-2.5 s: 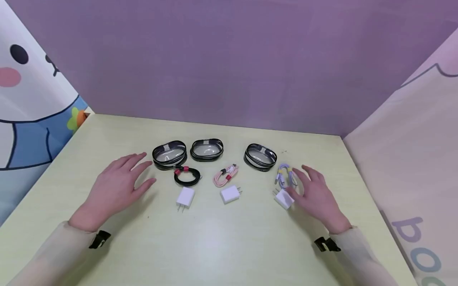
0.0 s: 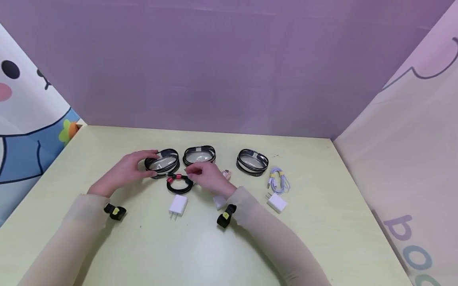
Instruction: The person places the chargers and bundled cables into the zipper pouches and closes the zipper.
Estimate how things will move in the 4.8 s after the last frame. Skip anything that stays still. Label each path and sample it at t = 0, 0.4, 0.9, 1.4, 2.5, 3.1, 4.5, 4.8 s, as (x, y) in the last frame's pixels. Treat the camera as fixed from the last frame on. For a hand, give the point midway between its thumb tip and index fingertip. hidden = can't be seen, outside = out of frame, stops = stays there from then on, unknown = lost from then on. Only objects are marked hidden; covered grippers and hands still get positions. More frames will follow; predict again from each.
coiled black cable with red ties: (180, 184) (179, 184) (179, 183) (180, 184) (175, 175) (170, 172) (167, 174) (166, 174)
right hand: (185, 174) (184, 177) (183, 179) (184, 178) (180, 170) (177, 166) (174, 171) (175, 171)

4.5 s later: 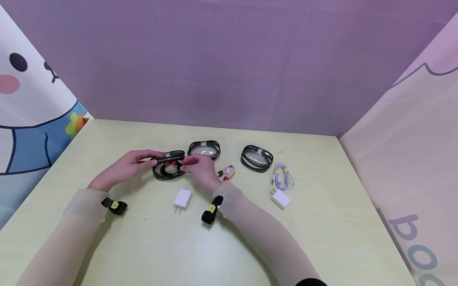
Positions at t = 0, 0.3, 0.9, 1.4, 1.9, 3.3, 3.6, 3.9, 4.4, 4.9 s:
right hand: (179, 166) (180, 166) (177, 165) (174, 172) (179, 168) (179, 170) (181, 175) (181, 186) (181, 198) (182, 199)

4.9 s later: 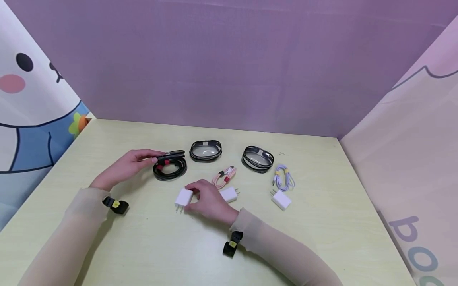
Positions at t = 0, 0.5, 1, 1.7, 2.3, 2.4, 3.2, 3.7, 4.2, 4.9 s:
white charger plug: (184, 198) (184, 196) (182, 178) (177, 167) (174, 166) stops
left hand: (159, 157) (159, 157) (159, 157) (159, 157) (160, 157) (160, 157) (160, 158) (161, 159) (161, 166) (163, 176)
right hand: (183, 199) (184, 196) (182, 178) (175, 168) (172, 166) (173, 167) (176, 167) (181, 169) (191, 174) (216, 195)

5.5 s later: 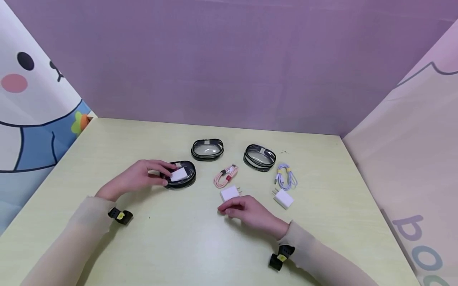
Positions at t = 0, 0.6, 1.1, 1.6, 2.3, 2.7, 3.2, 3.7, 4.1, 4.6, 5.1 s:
black zipper pouch with clear lid: (180, 174) (189, 188) (201, 203) (209, 209) (210, 210) stops
white charger plug: (179, 174) (188, 189) (200, 204) (207, 211) (208, 212) (209, 210) (209, 210) (211, 208) stops
white charger plug: (230, 194) (232, 189) (234, 183) stops
left hand: (167, 181) (177, 194) (188, 210) (194, 217) (194, 218) (196, 215) (199, 213) (206, 215) (206, 217) (205, 214) (205, 212)
right hand: (220, 211) (223, 204) (225, 198) (222, 201) (222, 203) (224, 200) (224, 199) (225, 194) (226, 196) (230, 198) (235, 202)

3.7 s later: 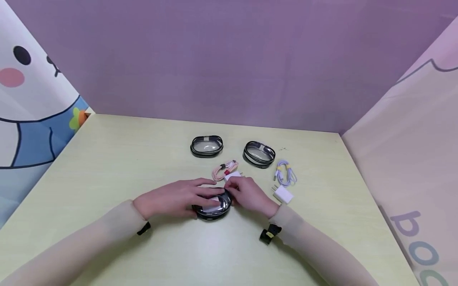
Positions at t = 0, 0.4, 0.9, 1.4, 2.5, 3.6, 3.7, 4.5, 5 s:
right hand: (224, 191) (226, 193) (230, 195) (234, 199) (236, 210) (233, 213) (234, 212) (231, 197) (234, 199)

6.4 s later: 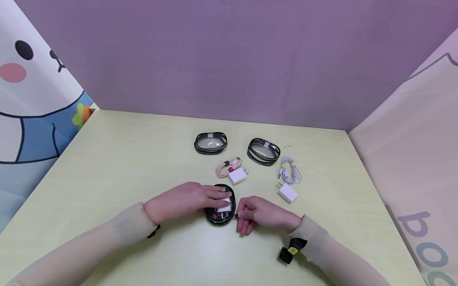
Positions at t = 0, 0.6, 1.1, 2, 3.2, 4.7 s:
right hand: (237, 218) (241, 216) (242, 201) (243, 201) (244, 214) (244, 207)

